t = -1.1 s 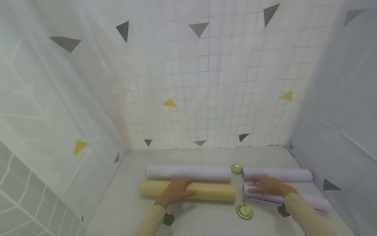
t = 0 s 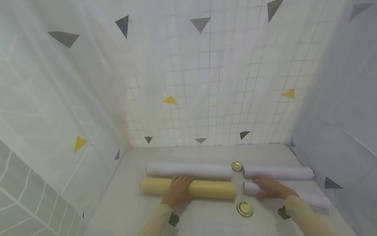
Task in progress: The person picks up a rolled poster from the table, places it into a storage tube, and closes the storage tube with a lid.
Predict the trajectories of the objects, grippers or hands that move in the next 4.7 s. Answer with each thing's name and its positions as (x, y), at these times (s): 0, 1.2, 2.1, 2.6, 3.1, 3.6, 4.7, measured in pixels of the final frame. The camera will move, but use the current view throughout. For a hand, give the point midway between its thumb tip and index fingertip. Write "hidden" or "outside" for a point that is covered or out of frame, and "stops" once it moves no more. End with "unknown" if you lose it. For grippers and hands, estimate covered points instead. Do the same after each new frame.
rolled white poster: (286, 195) (277, 192) (266, 187) (265, 187) (264, 187) (263, 187) (251, 185)
right hand: (257, 191) (246, 182) (240, 183) (245, 185) (256, 187) (259, 187) (247, 188)

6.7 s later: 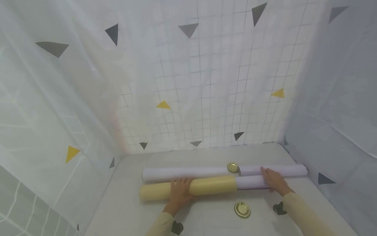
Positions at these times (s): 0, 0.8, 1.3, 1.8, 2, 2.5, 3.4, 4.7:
rolled white poster: (250, 182) (245, 181) (241, 181) (240, 182) (239, 183) (240, 184) hidden hidden
right hand: (268, 170) (253, 173) (242, 173) (239, 174) (239, 173) (241, 174) (235, 178) (235, 180)

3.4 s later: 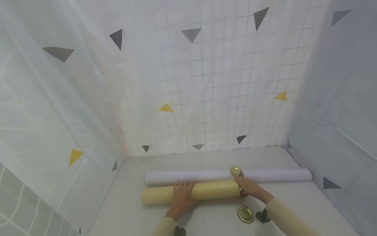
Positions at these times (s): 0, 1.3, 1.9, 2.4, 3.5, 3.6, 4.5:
gold metal lid: (246, 214) (246, 214) (246, 214) (246, 214) (246, 205) (246, 204) (247, 200)
right hand: (238, 182) (238, 184) (244, 188) (246, 206) (248, 199) (248, 197) (250, 203)

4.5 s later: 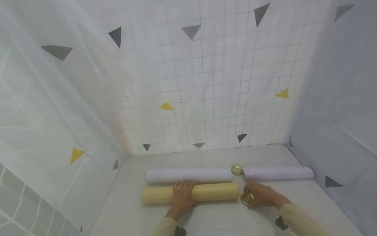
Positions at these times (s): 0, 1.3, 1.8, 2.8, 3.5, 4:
gold metal lid: (248, 198) (248, 188) (249, 188) (240, 189) hidden hidden
right hand: (251, 201) (250, 186) (251, 185) (243, 180) (242, 181) unknown

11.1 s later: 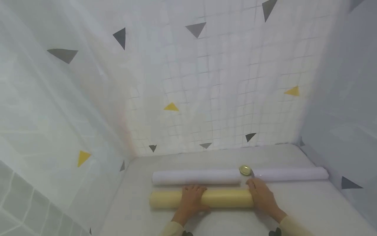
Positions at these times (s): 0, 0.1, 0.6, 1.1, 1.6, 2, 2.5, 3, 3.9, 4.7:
rolled white poster: (290, 174) (290, 174) (290, 174) (289, 174) (290, 174) (291, 176) (292, 179) (293, 180) (294, 182) (284, 180)
left hand: (212, 199) (213, 199) (214, 184) (205, 177) (204, 180) (203, 180) (206, 181) stops
right hand: (253, 182) (259, 177) (274, 172) (272, 178) (273, 176) (274, 178) (275, 181) (274, 182) (274, 185) (263, 180)

